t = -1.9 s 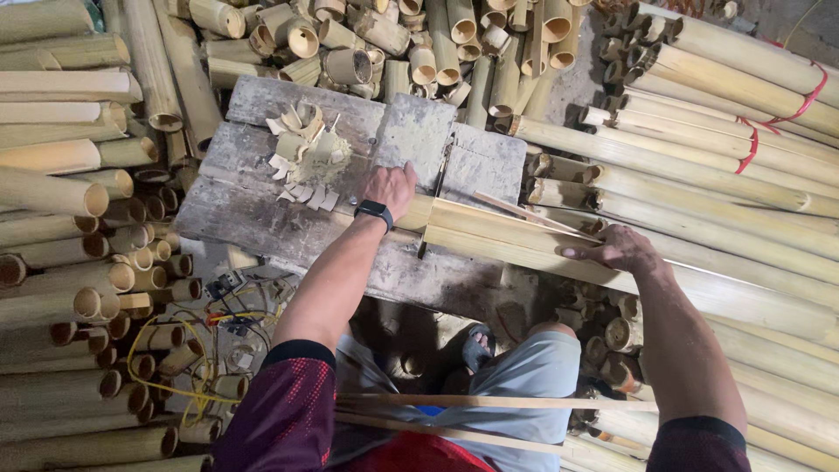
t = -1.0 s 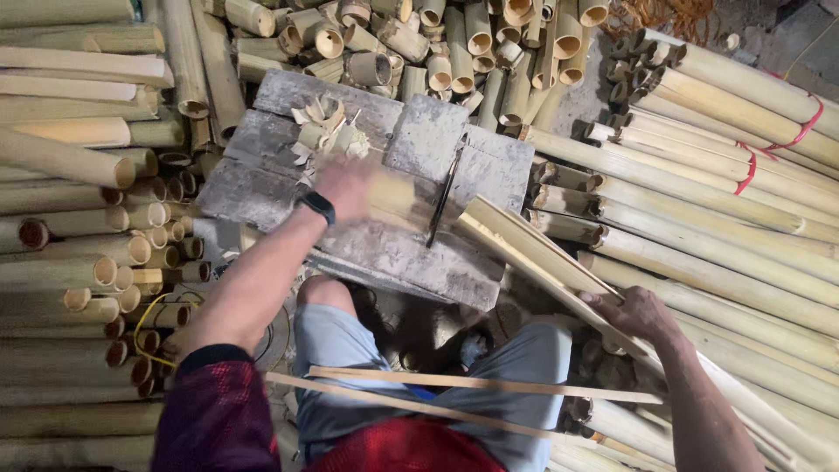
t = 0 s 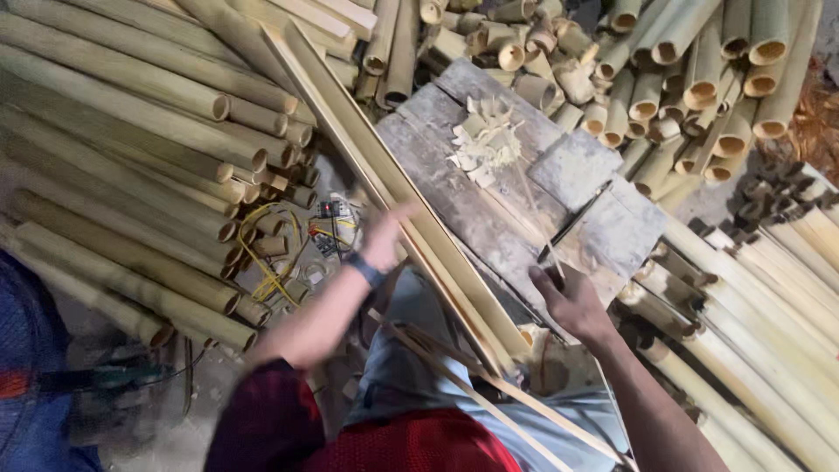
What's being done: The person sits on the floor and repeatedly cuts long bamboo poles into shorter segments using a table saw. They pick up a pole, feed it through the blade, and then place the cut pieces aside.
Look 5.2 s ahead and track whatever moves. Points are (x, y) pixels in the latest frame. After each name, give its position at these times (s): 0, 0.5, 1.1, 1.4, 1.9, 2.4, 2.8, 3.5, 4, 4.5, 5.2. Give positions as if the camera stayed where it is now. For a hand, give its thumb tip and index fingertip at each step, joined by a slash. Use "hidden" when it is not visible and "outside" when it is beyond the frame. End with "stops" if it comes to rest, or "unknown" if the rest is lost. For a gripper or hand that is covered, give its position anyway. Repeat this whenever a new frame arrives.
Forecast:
split bamboo section: (396, 203) (231, 29) hidden hidden hidden hidden hidden hidden hidden hidden hidden
thin bamboo measuring strip: (557, 269) (593, 271) (648, 462) (703, 470) outside (639, 379) (549, 409) (566, 423) stops
thin bamboo measuring strip: (518, 393) (518, 393) (606, 408) (551, 418) outside outside outside (511, 434) (553, 422) (615, 386) (616, 388)
thin bamboo measuring strip: (472, 393) (472, 393) (472, 393) (522, 436) hidden hidden hidden (456, 394) stops
left hand: (411, 201)/(407, 194) (438, 115)/(425, 90) (562, 375)/(591, 341) (488, 405)/(509, 385) (454, 389)/(466, 375) (611, 329)/(615, 314) (549, 255)/(554, 238) (522, 258)/(531, 231) (518, 264)/(530, 235) (522, 263)/(533, 236) (520, 237)/(527, 230)
right hand: (531, 272)/(545, 289) (581, 300)/(590, 312) (560, 379)/(567, 380) (667, 425)/(674, 423) outside/(699, 464) (648, 399)/(696, 380) (549, 411)/(562, 409) (513, 453)/(515, 441) (558, 443)/(566, 422) (609, 398)/(626, 388) (625, 400)/(639, 390)

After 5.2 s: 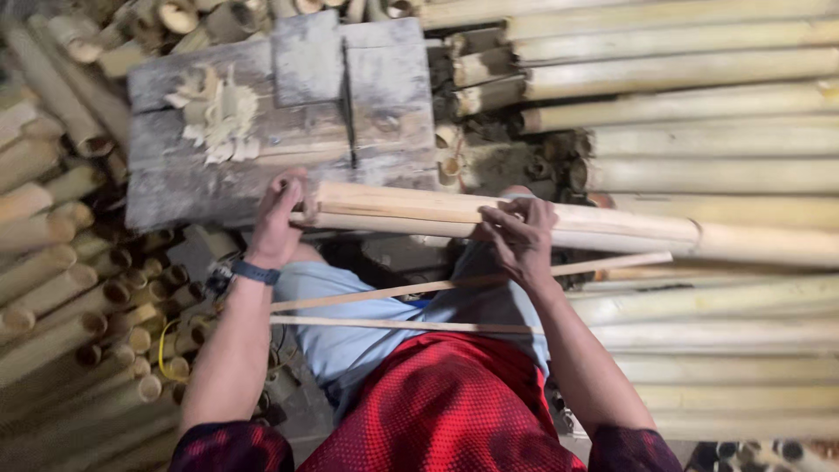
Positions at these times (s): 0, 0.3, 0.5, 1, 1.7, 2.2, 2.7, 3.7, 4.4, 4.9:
thin bamboo measuring strip: (492, 214) (491, 217) (469, 249) (461, 308) stops
thin bamboo measuring strip: (413, 325) (413, 325) (413, 325) (418, 322) (477, 218) (472, 208) (355, 179) (210, 170) (211, 157) hidden
pale bamboo pole: (577, 226) (559, 227) (552, 221) (564, 212) (693, 235) (664, 231) (503, 214) (361, 155) (354, 141) (356, 135)
left hand: (294, 190)/(299, 176) (307, 196)/(301, 172) (308, 194)/(301, 171) (309, 185)/(302, 166) (327, 210)/(300, 181) (439, 241)/(460, 185) (340, 231)/(354, 158) (323, 198)/(306, 149) (323, 180)/(303, 129) (322, 167)/(296, 127)
right hand: (484, 226)/(485, 210) (488, 226)/(485, 210) (483, 258)/(474, 243) (450, 336)/(436, 316) (531, 236)/(523, 217) (538, 250)/(526, 196) (566, 235)/(564, 199) (498, 166)/(498, 119) (493, 155)/(492, 107) (499, 151)/(501, 102)

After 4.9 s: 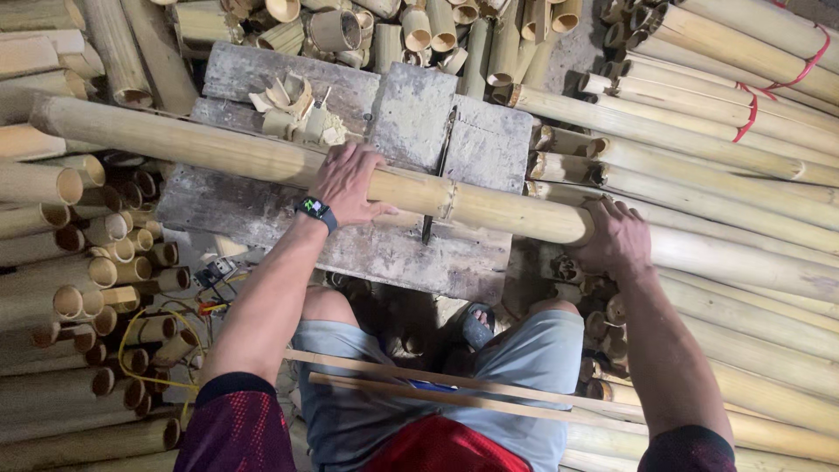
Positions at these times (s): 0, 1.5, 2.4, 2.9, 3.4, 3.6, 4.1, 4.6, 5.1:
thin bamboo measuring strip: hidden hidden hidden (285, 142) (297, 206) (340, 241) (423, 309) stops
pale bamboo pole: (448, 199) (452, 199) (448, 198) (276, 161) (305, 233) (348, 270) (396, 326) (422, 324) (419, 321)
pale cut bamboo length: hidden hidden hidden (665, 281) (778, 277) (777, 294) stops
left hand: (393, 210)/(381, 161) (405, 163)/(375, 154) (415, 166)/(385, 153) (339, 241)/(361, 195) (366, 281)/(375, 218) (433, 313)/(430, 242) (530, 343)/(536, 300) (436, 352)/(422, 289) (440, 353)/(429, 297)
right hand: (568, 250)/(587, 205) (559, 246)/(589, 202) (567, 255)/(570, 212) (562, 298)/(567, 244) (681, 277)/(724, 259) (641, 293)/(683, 270) (589, 323)/(598, 307) (626, 325)/(630, 321) (625, 324)/(631, 323)

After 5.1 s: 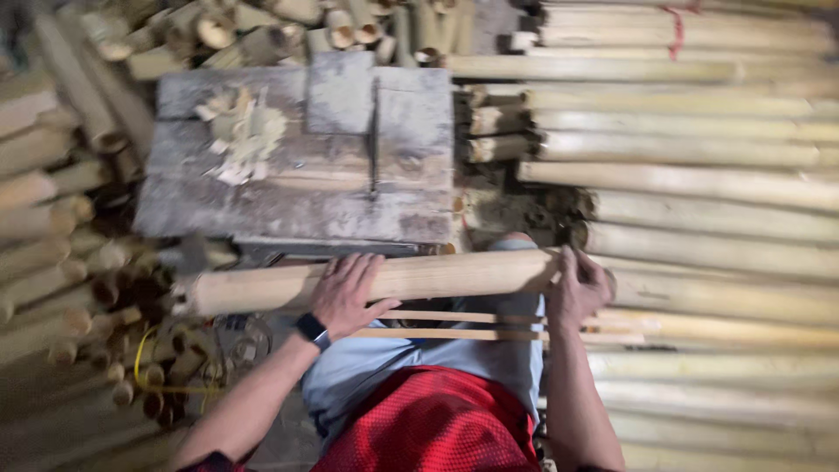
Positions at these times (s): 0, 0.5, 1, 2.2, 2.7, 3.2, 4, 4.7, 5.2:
thin bamboo measuring strip: (380, 266) (388, 264) (499, 202) hidden (526, 178) (531, 172) (534, 160) (537, 155) (503, 170)
pale bamboo pole: (374, 279) (374, 277) (483, 214) (498, 184) (497, 180) (497, 176) (497, 171) (509, 173) (504, 230)
short jagged bamboo end: hidden hidden hidden hidden hidden hidden (355, 179) (360, 169) (350, 223)
left hand: (395, 304)/(377, 254) (373, 289)/(382, 252) (468, 233)/(474, 186) (466, 207)/(461, 166) (475, 213)/(460, 166) (469, 212)/(460, 166) (472, 207)/(456, 161) (466, 203)/(452, 156) (361, 260)/(353, 206)
right hand: (568, 252)/(576, 251) (563, 250)/(590, 250) (524, 250)/(542, 198) (557, 223)/(562, 173) (563, 225)/(576, 182) (558, 221)/(575, 178) (553, 215)/(571, 177) (551, 212)/(566, 169) (549, 258)/(554, 211)

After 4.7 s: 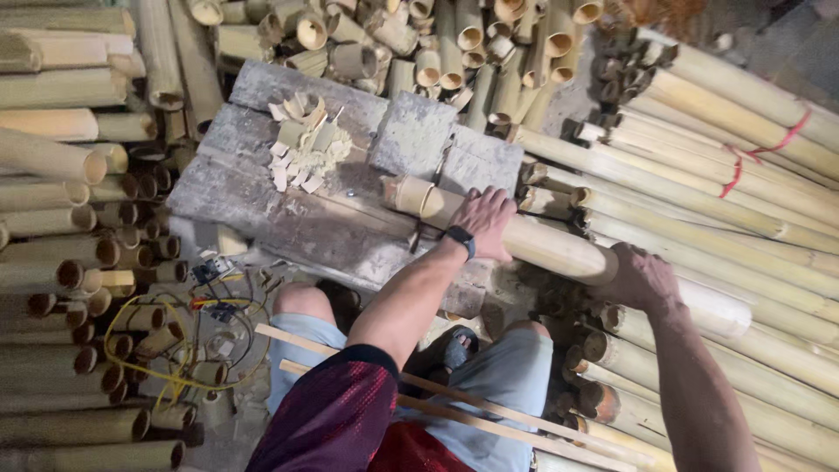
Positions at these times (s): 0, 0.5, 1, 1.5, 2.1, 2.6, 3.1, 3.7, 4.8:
thin bamboo measuring strip: (446, 392) (446, 392) (446, 392) (446, 392) (446, 392) (446, 392) (535, 418) (449, 425) (449, 425)
thin bamboo measuring strip: (465, 417) (465, 417) (465, 417) (465, 417) (465, 417) (465, 417) (519, 426) (454, 441) (454, 441)
thin bamboo measuring strip: (590, 236) (557, 248) (518, 262) (470, 278) (575, 283) (632, 341) (628, 314) (673, 350) (452, 449)
pale bamboo pole: (570, 256) (558, 318) (541, 350) (414, 277) (179, 26) hidden hidden hidden hidden
short jagged bamboo end: (408, 195) (381, 245) (351, 184) hidden hidden hidden hidden hidden hidden
greenish bamboo pole: hidden (734, 368) (734, 368) (734, 368) (734, 368) (734, 368) outside outside (509, 303)
left hand: (504, 260)/(503, 210) (386, 289)/(396, 235) (341, 214)/(351, 178) (497, 366)/(472, 310) (309, 143)/(273, 118) (495, 378)/(499, 351) (450, 413)/(442, 405) (528, 360)/(520, 345) unknown
right hand: (588, 295)/(611, 256) (576, 342)/(595, 298) (568, 381)/(585, 335) (451, 292)/(477, 276) (569, 288)/(568, 293) (616, 345)/(628, 350) (599, 301)/(637, 306) (658, 351)/(685, 351) (580, 358)/(629, 319)

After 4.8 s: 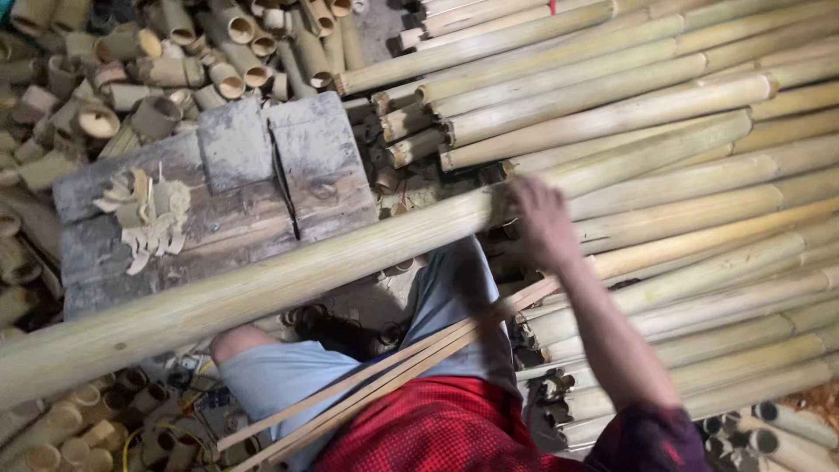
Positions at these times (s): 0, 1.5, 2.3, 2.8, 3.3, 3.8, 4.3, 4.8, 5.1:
greenish bamboo pole: (374, 246) (293, 223) (298, 209) (299, 207) (294, 204) (291, 206) (306, 204) (141, 278) (178, 296)
greenish cut bamboo length: hidden hidden hidden hidden hidden hidden hidden (513, 203) (543, 199)
right hand: (497, 251)/(509, 193) (420, 220)/(410, 176) (429, 214)/(427, 161) (425, 210)/(423, 156) (418, 199)/(412, 158) (408, 200)/(414, 161) (416, 204)/(416, 161) (465, 252)/(444, 203) (512, 217)/(519, 177)

